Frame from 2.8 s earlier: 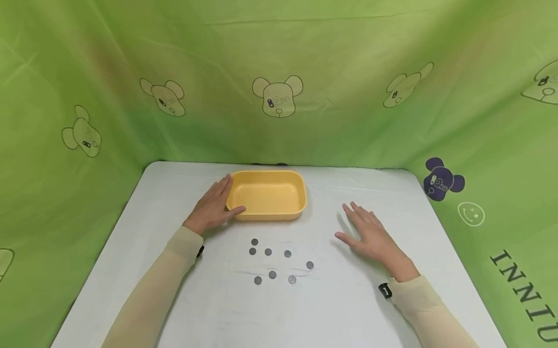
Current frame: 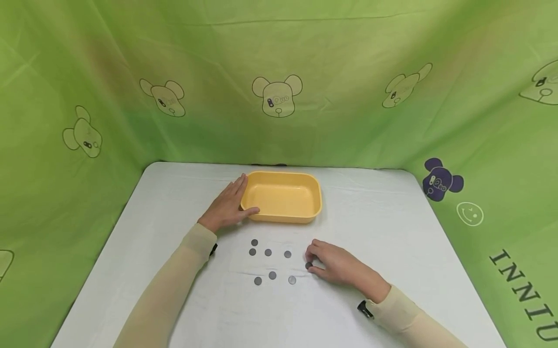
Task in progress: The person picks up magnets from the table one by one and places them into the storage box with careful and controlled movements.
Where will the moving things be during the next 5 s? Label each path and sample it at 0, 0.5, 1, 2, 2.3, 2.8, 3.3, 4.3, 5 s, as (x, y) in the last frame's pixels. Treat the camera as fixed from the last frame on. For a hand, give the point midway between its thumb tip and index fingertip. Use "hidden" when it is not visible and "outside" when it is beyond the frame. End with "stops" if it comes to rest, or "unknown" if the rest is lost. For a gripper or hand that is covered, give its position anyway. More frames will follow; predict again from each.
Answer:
round gray magnet: (309, 265) (308, 267) (307, 265) (305, 219) (303, 209) (299, 201) (295, 196) (291, 195) (291, 200)
right hand: (323, 266) (323, 267) (323, 264) (323, 219) (320, 210) (316, 202) (312, 197) (308, 195) (307, 198)

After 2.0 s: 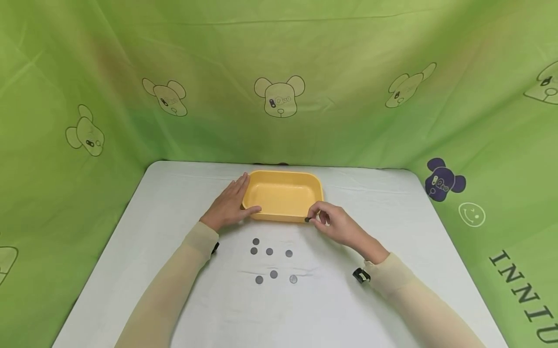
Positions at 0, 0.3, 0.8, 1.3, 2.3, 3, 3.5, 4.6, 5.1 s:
round gray magnet: (307, 219) (305, 209) (301, 202) (297, 196) (293, 194) (293, 199) stops
right hand: (325, 220) (322, 210) (318, 202) (313, 197) (309, 194) (309, 198) (309, 199) (308, 196) (310, 200)

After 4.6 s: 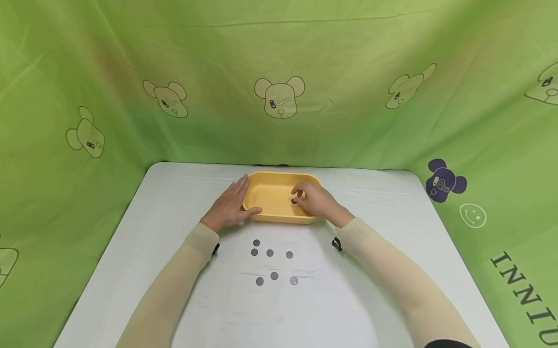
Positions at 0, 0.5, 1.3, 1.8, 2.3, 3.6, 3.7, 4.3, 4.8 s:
right hand: (308, 197) (310, 201) (312, 220) (308, 239) (305, 252) (304, 257) stops

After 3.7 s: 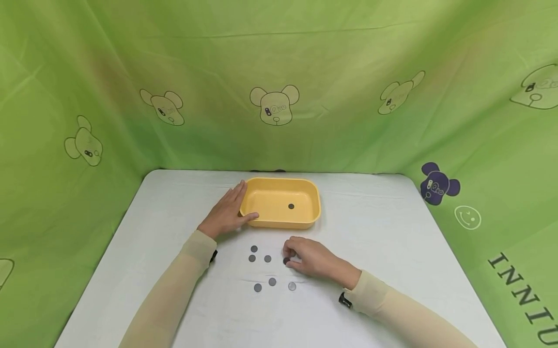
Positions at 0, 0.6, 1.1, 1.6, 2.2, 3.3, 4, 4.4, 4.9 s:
round gray magnet: (286, 260) (284, 263) (284, 259) (285, 245) (287, 232) (288, 209) stops
right hand: (300, 261) (300, 264) (300, 260) (302, 247) (303, 233) (304, 210) stops

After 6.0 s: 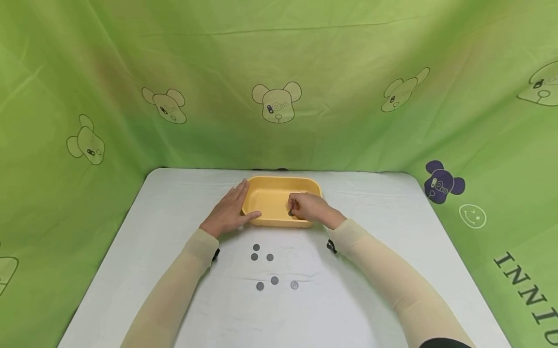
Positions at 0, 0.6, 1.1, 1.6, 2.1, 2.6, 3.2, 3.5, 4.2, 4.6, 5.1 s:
right hand: (307, 211) (304, 205) (306, 202) (310, 209) (314, 222) (312, 240) (312, 257) (310, 266) (308, 280) (309, 282) (309, 285)

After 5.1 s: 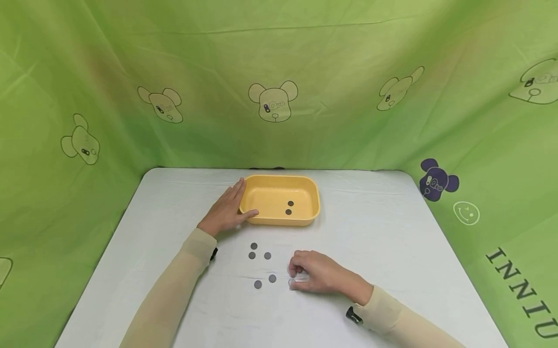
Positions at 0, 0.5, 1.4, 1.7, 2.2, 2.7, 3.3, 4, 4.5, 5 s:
round gray magnet: (291, 283) (291, 284) (288, 288) (287, 286) (288, 268) (291, 248) (292, 226) (288, 205) (285, 197) (283, 194)
right hand: (307, 282) (306, 284) (304, 288) (303, 284) (305, 267) (308, 248) (309, 226) (306, 206) (302, 197) (299, 193)

